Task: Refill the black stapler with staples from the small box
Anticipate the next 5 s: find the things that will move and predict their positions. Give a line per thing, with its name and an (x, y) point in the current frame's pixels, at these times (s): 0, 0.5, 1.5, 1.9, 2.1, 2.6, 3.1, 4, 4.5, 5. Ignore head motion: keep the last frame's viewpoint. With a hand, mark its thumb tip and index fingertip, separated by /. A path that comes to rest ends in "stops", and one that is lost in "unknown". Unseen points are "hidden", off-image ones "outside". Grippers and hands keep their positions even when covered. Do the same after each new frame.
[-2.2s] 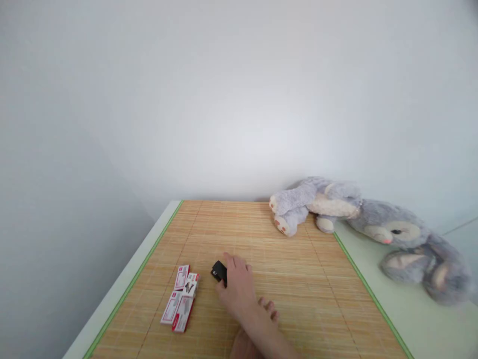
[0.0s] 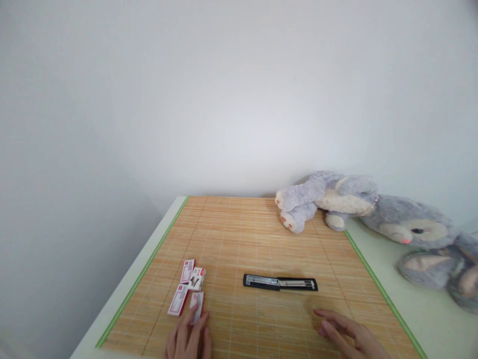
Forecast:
black stapler: (280, 283) (280, 283) (280, 283) (280, 283) (280, 283) (280, 283) (280, 283) (280, 283) (286, 292) (287, 293)
small staple box with red end: (196, 307) (271, 316) (276, 314) (261, 314) (259, 315) (269, 314) (277, 315) (270, 318) stops
strip of silver staples: hidden hidden hidden hidden hidden (277, 313) hidden hidden (261, 296) (260, 296)
left hand: (202, 327)/(206, 310) (261, 337)/(264, 334) (256, 326)/(257, 308) (256, 326)/(257, 307) (258, 326)/(257, 308) (256, 327)/(256, 307) (262, 329)/(264, 309) (254, 295)/(256, 283) (261, 306)/(262, 291) (261, 306)/(261, 291)
right hand: (326, 323)/(314, 314) (293, 310)/(285, 312) (294, 326)/(283, 306) (272, 315)/(268, 319) (268, 311)/(267, 316) (283, 309)/(283, 315) (293, 326)/(284, 311) (271, 311)/(264, 307) (265, 299)/(259, 295) (270, 307)/(265, 302)

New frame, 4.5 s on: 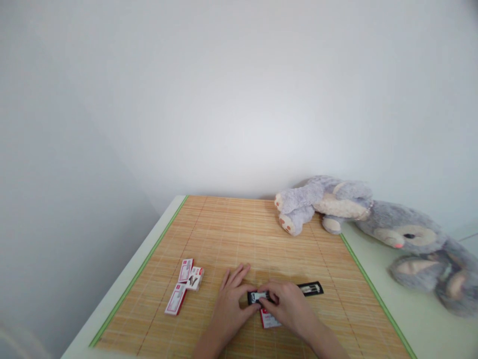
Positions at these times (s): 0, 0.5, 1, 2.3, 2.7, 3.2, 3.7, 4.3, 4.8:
black stapler: (284, 293) (284, 294) (286, 296) (274, 279) (282, 290) (274, 301) stops
small staple box with red end: (270, 318) (270, 318) (270, 318) (276, 320) (258, 304) (262, 310) (262, 308) (262, 308) hidden
white staple box with pink border: (176, 298) (176, 298) (176, 298) (176, 298) (176, 298) (176, 298) (176, 298) (224, 307) (262, 305)
left hand: (259, 307)/(260, 292) (259, 306)/(259, 291) (258, 306)/(259, 291) (275, 341)/(279, 308) (267, 321)/(264, 292) (272, 339)/(266, 300) (214, 287)/(206, 276) (229, 305)/(219, 290) (262, 302)/(257, 295)
right hand: (264, 300)/(257, 296) (268, 308)/(264, 303) (318, 302)/(310, 295) (273, 283)/(271, 274) (275, 280)/(274, 269) (272, 295)/(268, 294) (294, 294)/(289, 279) (286, 298)/(282, 282) (280, 301)/(274, 286)

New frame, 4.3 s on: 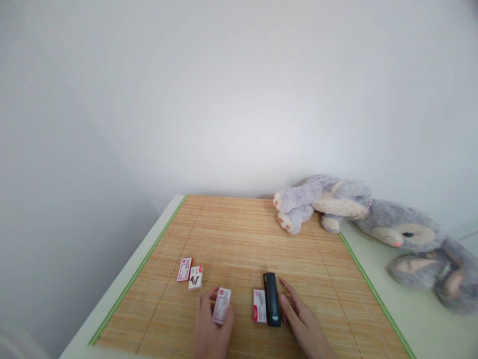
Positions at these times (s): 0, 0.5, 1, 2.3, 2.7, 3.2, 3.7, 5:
white staple box with pink border: (222, 305) (260, 303) (261, 307) (261, 308) (261, 308) hidden hidden hidden
white staple box with pink border: (184, 269) (184, 269) (184, 269) (185, 268) (245, 298) (259, 307) stops
small staple remover box: (196, 278) (196, 278) (196, 278) (196, 278) (196, 278) (196, 278) (196, 278) (257, 280)
left hand: (227, 303)/(217, 289) (259, 301)/(255, 293) (260, 304)/(261, 303) (189, 262)/(182, 261) (248, 290)/(242, 285) (261, 294)/(255, 293) (259, 291)/(252, 288) (254, 269)/(256, 274)
right hand: (283, 297)/(280, 281) (277, 299)/(272, 284) (276, 299)/(270, 286) (276, 304)/(273, 287) (277, 301)/(271, 285) (275, 305)/(270, 288) (275, 303)/(271, 286) (269, 329)/(265, 292)

